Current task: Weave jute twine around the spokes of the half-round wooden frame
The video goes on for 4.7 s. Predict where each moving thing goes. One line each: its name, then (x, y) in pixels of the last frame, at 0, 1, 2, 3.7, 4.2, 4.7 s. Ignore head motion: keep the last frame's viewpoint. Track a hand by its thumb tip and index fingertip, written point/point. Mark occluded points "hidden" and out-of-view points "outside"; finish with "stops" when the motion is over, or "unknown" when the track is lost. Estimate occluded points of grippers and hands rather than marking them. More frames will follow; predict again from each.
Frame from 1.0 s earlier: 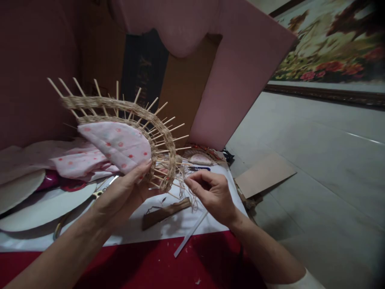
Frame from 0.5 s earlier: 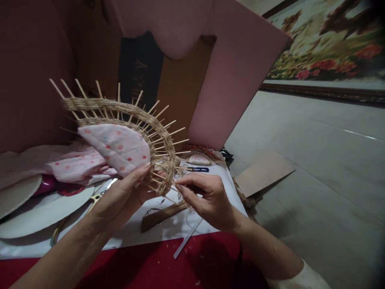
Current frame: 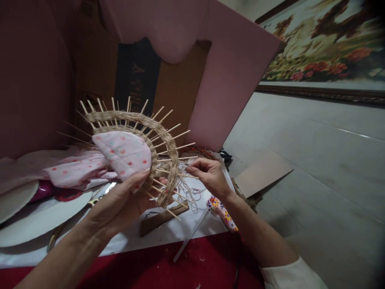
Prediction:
half-round woven spoke frame with pink dotted fabric: (131, 149) (141, 147) (146, 153) (146, 153) (178, 153) hidden
strand of jute twine: (185, 177) (185, 174) (185, 179) (172, 196) (172, 196) hidden
left hand: (151, 172)/(162, 167) (160, 180)/(169, 180) (154, 178)/(159, 170) (184, 182)/(178, 170) unknown
right hand: (186, 167)/(189, 171) (183, 162)/(187, 168) (181, 163)/(183, 169) (188, 165)/(187, 163) (201, 165)/(186, 160) unknown

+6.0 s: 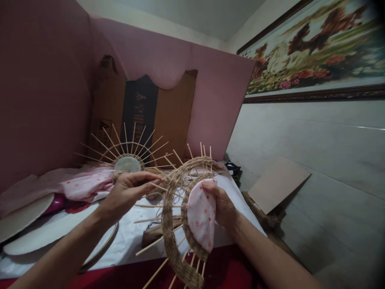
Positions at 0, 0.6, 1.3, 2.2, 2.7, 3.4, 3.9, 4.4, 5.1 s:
half-round woven spoke frame with pink dotted fabric: (191, 213) (191, 209) (191, 206) (195, 209) (197, 210) (198, 199) (193, 196) (196, 194) (199, 205)
strand of jute twine: (162, 183) (160, 180) (164, 186) (164, 196) (164, 191) (160, 186) (165, 188) (166, 187) (167, 200)
left hand: (161, 184)/(164, 180) (154, 183)/(160, 181) (161, 189)/(165, 187) (165, 190)/(161, 201) (165, 188)/(160, 197) (154, 190)/(166, 185) (160, 193)/(165, 191) (161, 194)/(167, 190) (171, 197)/(160, 205)
right hand: (202, 185)/(199, 191) (201, 182)/(200, 188) (205, 180)/(203, 185) (209, 181)/(205, 188) (209, 181)/(208, 187) (211, 175)/(209, 179) (210, 176)/(210, 180) (215, 174)/(211, 178) (212, 179)/(210, 183)

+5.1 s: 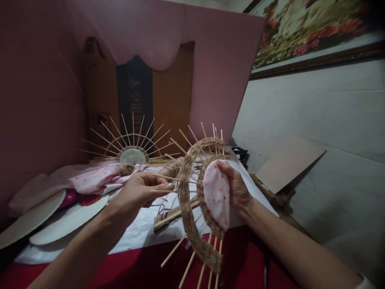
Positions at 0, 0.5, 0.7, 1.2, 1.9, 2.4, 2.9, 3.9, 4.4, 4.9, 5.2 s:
half-round woven spoke frame with pink dotted fabric: (206, 191) (207, 192) (207, 193) (209, 179) (205, 175) (210, 168) (217, 168) (213, 174) (217, 165) (213, 163) (212, 164)
strand of jute twine: (173, 188) (172, 187) (176, 191) (180, 184) (176, 184) (178, 184) (186, 188) (187, 192) (186, 185) (182, 187) (183, 193)
left hand: (176, 185)/(166, 193) (174, 184)/(161, 193) (179, 188)/(167, 195) (178, 190)/(182, 183) (174, 191)/(177, 189) (174, 192)/(179, 190) (175, 195)/(183, 188) (188, 196)/(189, 200) (181, 195)/(190, 191) (175, 198)/(181, 195) (176, 199)/(180, 201)

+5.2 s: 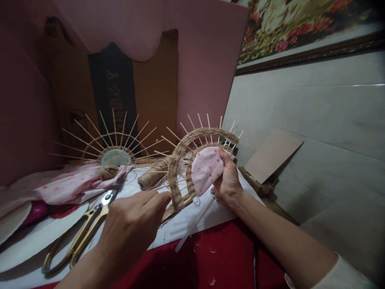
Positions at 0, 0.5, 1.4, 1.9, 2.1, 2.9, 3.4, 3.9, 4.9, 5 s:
half-round woven spoke frame with pink dotted fabric: (201, 161) (205, 155) (204, 163) (203, 165) (202, 164) (208, 157) (210, 155) (216, 149) (208, 156) (210, 157)
strand of jute twine: (170, 194) (165, 186) (172, 198) (167, 188) (172, 193) (174, 195) (169, 193) (164, 192) (169, 194) (170, 195)
left hand: (163, 202)/(167, 203) (160, 192)/(163, 187) (172, 201)/(185, 194) (170, 191)/(169, 202) (172, 197)/(176, 196) (171, 201)/(177, 200) (164, 198)/(170, 200) (155, 198)/(161, 199) (165, 198)/(172, 201) (167, 201)/(174, 205)
right hand: (219, 149)/(216, 151) (225, 146)/(219, 147) (219, 150)/(211, 149) (217, 150)/(209, 150) (219, 148)/(211, 150) (226, 146)/(217, 145) (230, 144)/(221, 144) (239, 139)/(230, 140) (202, 164)/(196, 166) (196, 169)/(190, 171)

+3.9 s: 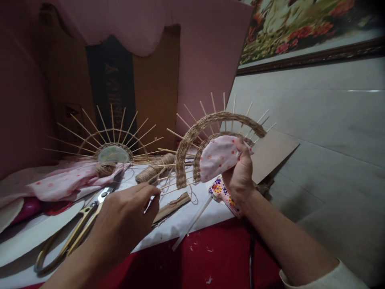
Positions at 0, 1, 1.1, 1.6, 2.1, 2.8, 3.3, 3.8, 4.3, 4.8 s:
half-round woven spoke frame with pink dotted fabric: (215, 149) (208, 155) (210, 157) (208, 158) (211, 156) stops
strand of jute twine: (162, 191) (168, 193) (169, 194) (171, 196) (170, 201) (167, 160) (166, 154) (171, 163) (175, 172) (170, 168)
left hand: (153, 196)/(159, 197) (164, 197)/(170, 200) (166, 200)/(172, 204) (169, 201)/(172, 204) (177, 209)/(170, 221) (169, 161)/(168, 159) (164, 148)/(166, 152) unknown
right hand: (239, 140)/(230, 140) (202, 163)/(196, 165) (196, 168)/(189, 170) (189, 174)/(187, 169) (190, 174)/(186, 171) (187, 177)/(179, 173) (185, 179)/(177, 175) (190, 175)/(185, 171) (188, 176)/(180, 171) (188, 177)/(183, 173)

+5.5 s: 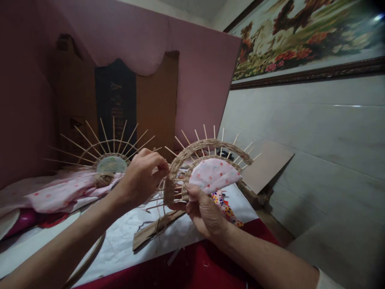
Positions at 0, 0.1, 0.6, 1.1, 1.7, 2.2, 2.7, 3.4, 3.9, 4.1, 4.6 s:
strand of jute twine: (168, 173) (166, 164) (172, 174) (174, 180) (165, 163) (174, 179) (173, 175) (151, 164) (148, 164) (151, 166) (176, 177)
left hand: (166, 169)/(166, 173) (161, 157)/(162, 161) (173, 177)/(173, 175) (170, 177)/(172, 180) (161, 158)/(160, 163) (173, 176)/(173, 180) (170, 174)/(171, 179) (143, 143)/(144, 148) (139, 151)/(143, 150) (143, 157)/(147, 156) (176, 178)/(176, 182)

